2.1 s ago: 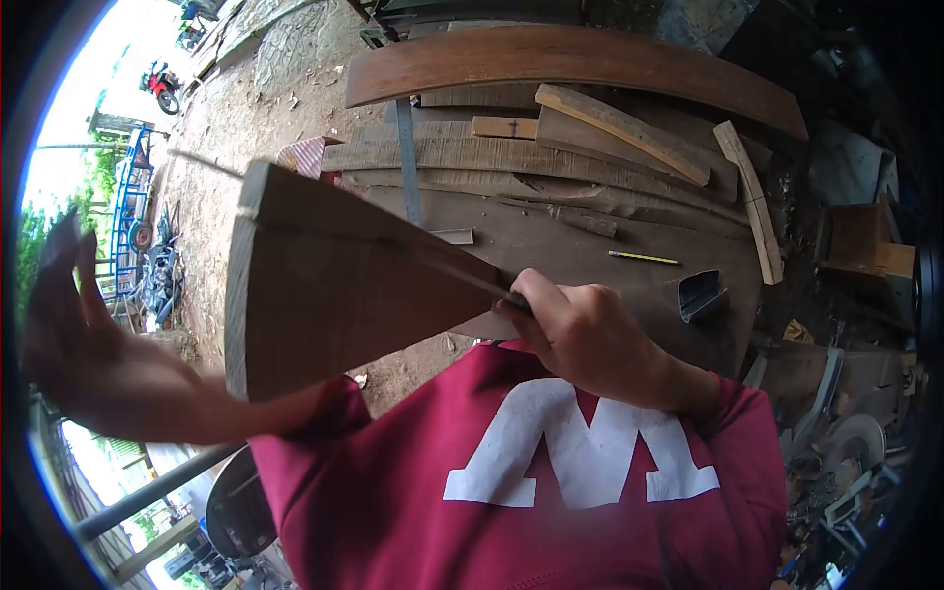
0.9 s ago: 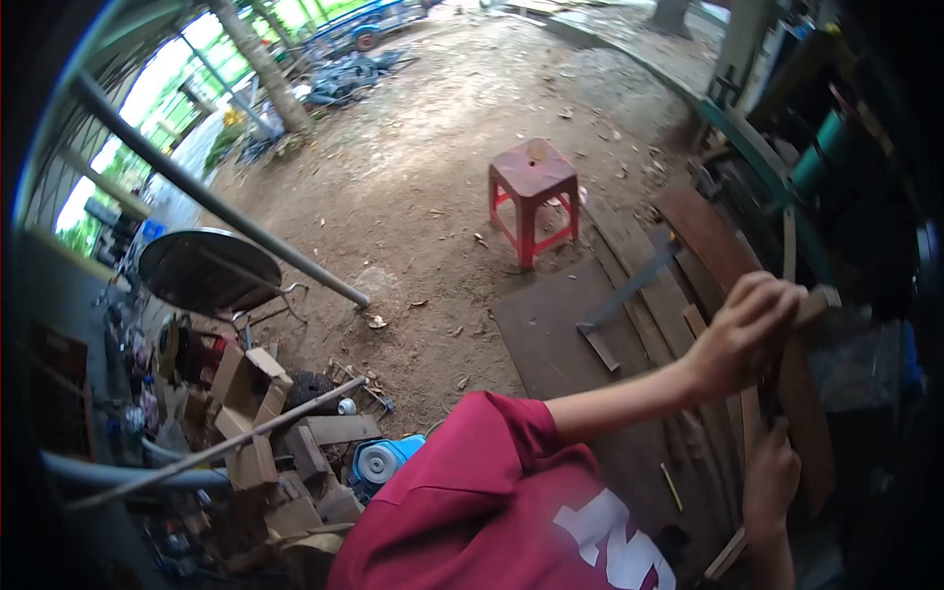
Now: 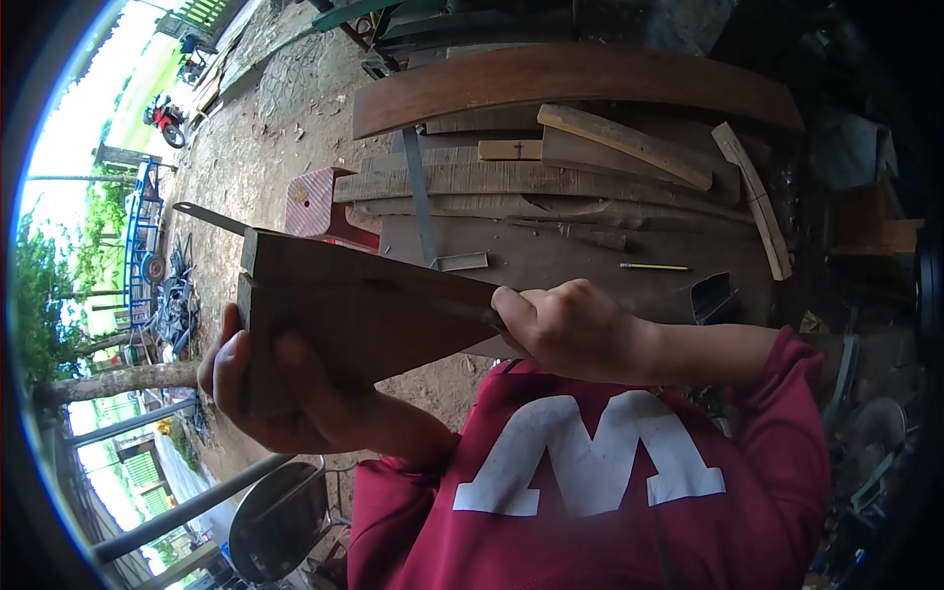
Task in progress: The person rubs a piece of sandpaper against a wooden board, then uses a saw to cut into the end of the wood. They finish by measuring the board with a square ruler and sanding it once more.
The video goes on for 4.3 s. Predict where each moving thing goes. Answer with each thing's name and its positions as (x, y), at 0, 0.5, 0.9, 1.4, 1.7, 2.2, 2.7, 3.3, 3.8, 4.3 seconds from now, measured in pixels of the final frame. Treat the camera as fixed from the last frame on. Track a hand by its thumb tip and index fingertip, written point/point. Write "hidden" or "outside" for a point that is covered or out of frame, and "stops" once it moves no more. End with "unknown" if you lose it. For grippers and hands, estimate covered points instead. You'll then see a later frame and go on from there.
light wooden board with saw marks: (354, 317) (366, 319) (388, 284) (408, 196) (425, 158) (427, 152) (502, 198) (483, 227) (480, 208) (393, 234)
thin hand saw blade: (383, 280) (445, 296) (338, 259) (349, 220) (368, 177) (369, 162) (421, 196) (360, 185) (354, 125) hidden
left hand: (273, 338)/(216, 332) (291, 353)/(227, 350) (390, 338)/(320, 348) (431, 295)/(360, 279) (439, 229)/(401, 210) (429, 221)/(390, 201) (537, 303)/(514, 282) (480, 292)/(441, 296) (497, 261)/(461, 268) (348, 287)/(232, 253)
right hand: (510, 323)/(521, 312) (558, 329)/(563, 326) (526, 311)/(538, 303) (532, 276)/(543, 268) (561, 253)/(576, 240) (569, 253)/(590, 247) (632, 292)/(637, 283) (574, 258)/(579, 243) (516, 232)/(516, 200) (696, 72)/(651, 116)

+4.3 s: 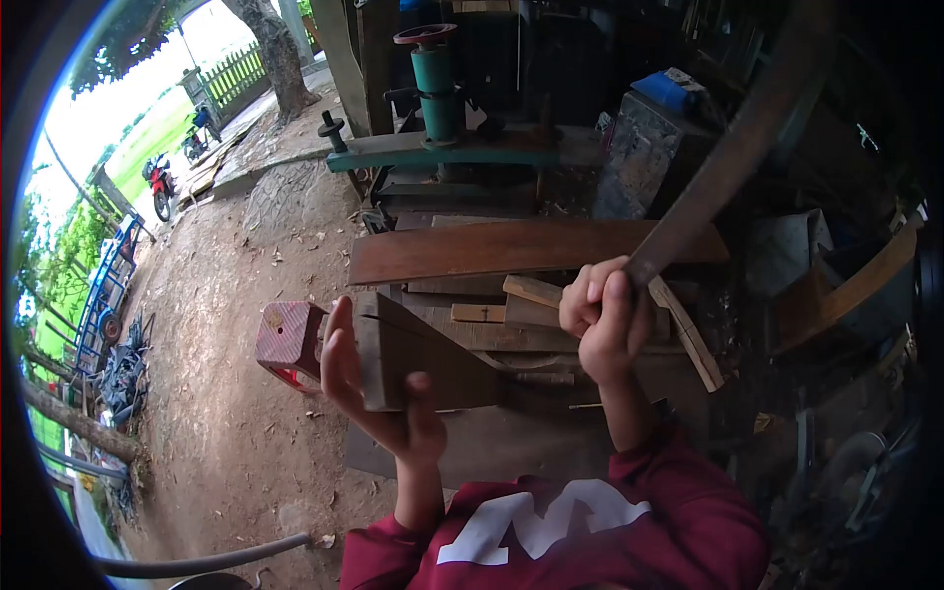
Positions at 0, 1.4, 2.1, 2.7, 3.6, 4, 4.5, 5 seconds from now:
light wooden board with saw marks: (425, 361) (419, 424) (552, 447) (565, 447) (612, 427) (613, 424) (732, 428) (476, 483)
thin hand saw blade: (730, 162) (548, 306) (572, 336) (610, 344) (831, 382) (841, 397) (803, 338) (686, 362)
left hand: (428, 379)/(332, 345) (374, 467)/(356, 412) (593, 519)/(578, 477) (646, 533)/(652, 501) (752, 468)/(771, 432) (745, 459)/(769, 425) (418, 453)/(400, 429) (269, 545)/(271, 537)
right hand: (609, 270)/(587, 295) (567, 370)/(569, 385) (582, 395)/(583, 410) (612, 411)/(612, 428) (737, 432)/(728, 421) (752, 426)/(748, 420) (751, 395)/(737, 384) (680, 400)/(671, 402)

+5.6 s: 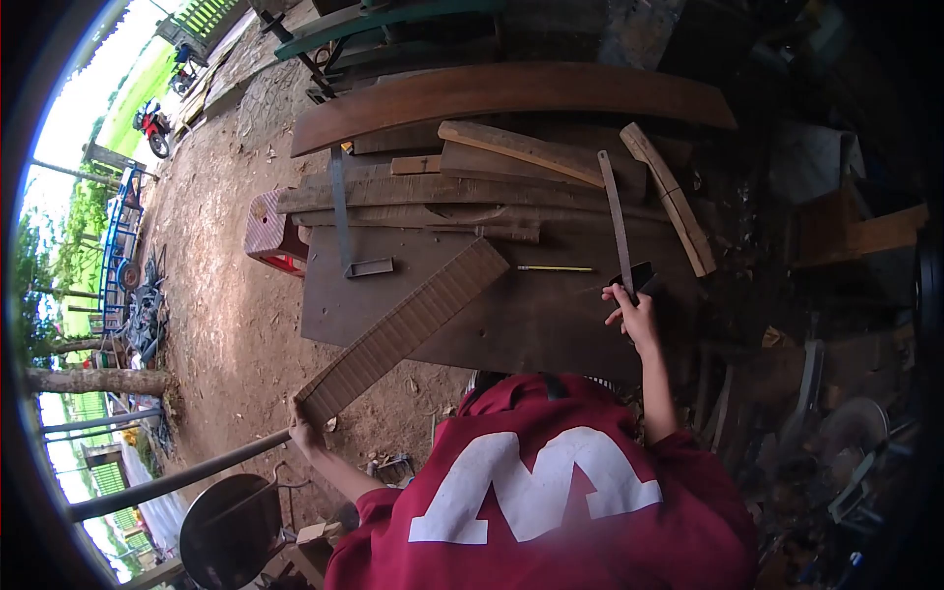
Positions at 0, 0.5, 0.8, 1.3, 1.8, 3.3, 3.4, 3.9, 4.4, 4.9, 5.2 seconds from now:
light wooden board with saw marks: (401, 327) (384, 351) (453, 324) (488, 299) (483, 299) (491, 297) (491, 297) (491, 297) (473, 301) (479, 300) (473, 316)
thin hand saw blade: (617, 224) (663, 241) (645, 234) (630, 206) (614, 157) stops
folded dark sandpaper: (639, 280) (639, 280) (639, 280) (639, 280) (639, 280) (640, 315) (639, 312) (567, 264) (589, 271) (594, 263) (477, 300)
left hand: (291, 401)/(298, 393) (268, 417)/(270, 409) (323, 360)/(332, 373) (366, 318)/(363, 341) (379, 317)/(347, 337) unknown
right hand: (618, 284)/(607, 292) (655, 294)/(644, 300) (640, 296)/(627, 305) (648, 258)/(654, 253) (637, 201)/(649, 188) (632, 341)/(642, 329) (627, 329)/(631, 312) (572, 266)/(570, 251) (565, 283)/(562, 255) (574, 279)/(586, 255) (459, 320)/(463, 291)

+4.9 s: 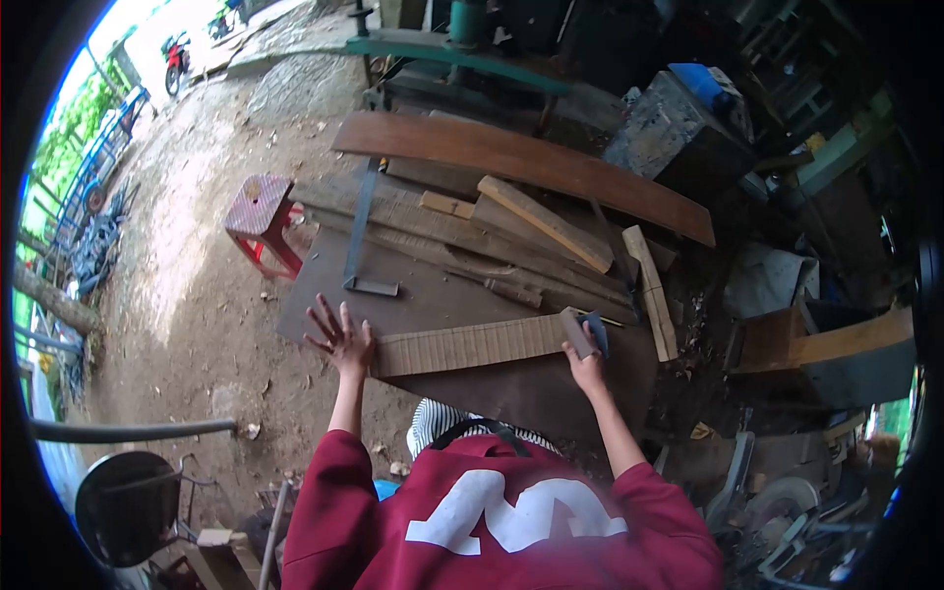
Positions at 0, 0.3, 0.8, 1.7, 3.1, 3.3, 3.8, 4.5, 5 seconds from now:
light wooden board with saw marks: (469, 345) (455, 366) stops
folded dark sandpaper: (586, 333) (477, 341) (548, 334) (588, 388) (572, 390) (429, 362) (582, 403) (398, 440) (374, 346)
left hand: (360, 327)/(335, 302) (345, 333)/(323, 311) (346, 322)/(333, 302) (347, 318)/(338, 303) (350, 311)/(342, 292) (350, 311)/(342, 292) (352, 312)/(345, 290) (394, 439)/(402, 424) (375, 346)/(369, 340)
right hand: (564, 344)/(576, 326) (453, 358)/(465, 331) (546, 334)/(549, 347) (587, 391)/(598, 392) (566, 383)/(563, 398) (404, 364)/(427, 347) (580, 395)/(585, 405) (436, 456)/(443, 456) (559, 335)/(570, 317)

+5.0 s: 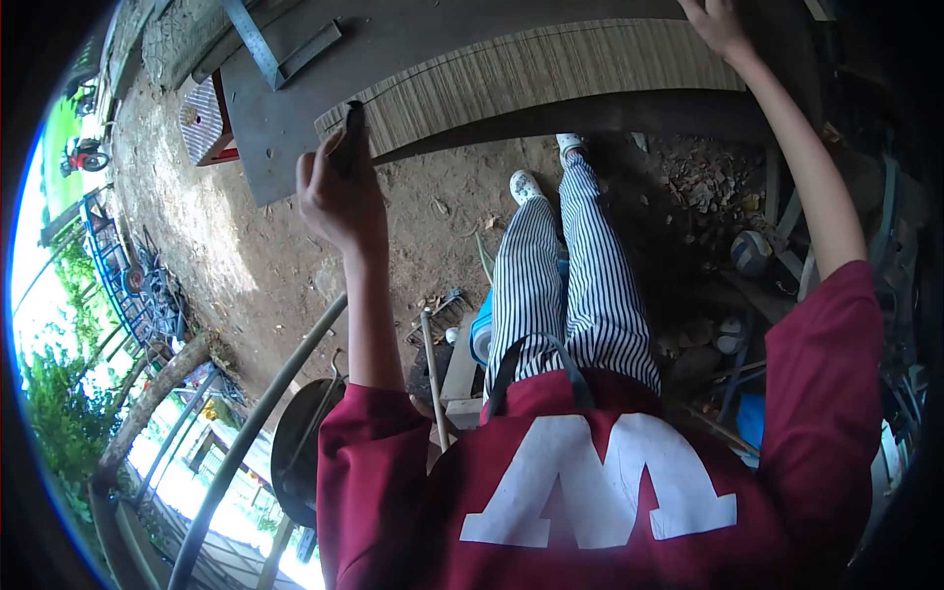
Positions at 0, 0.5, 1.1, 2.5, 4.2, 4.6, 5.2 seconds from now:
folded dark sandpaper: (351, 136) (425, 108) (593, 138) (424, 126) (399, 142) (665, 74) (426, 120)
left hand: (362, 131)/(343, 131) (419, 111)/(419, 93) (599, 130)/(616, 100) (413, 133)/(439, 114) (396, 152)/(418, 133) (600, 63)/(628, 47) (418, 154)/(446, 135)

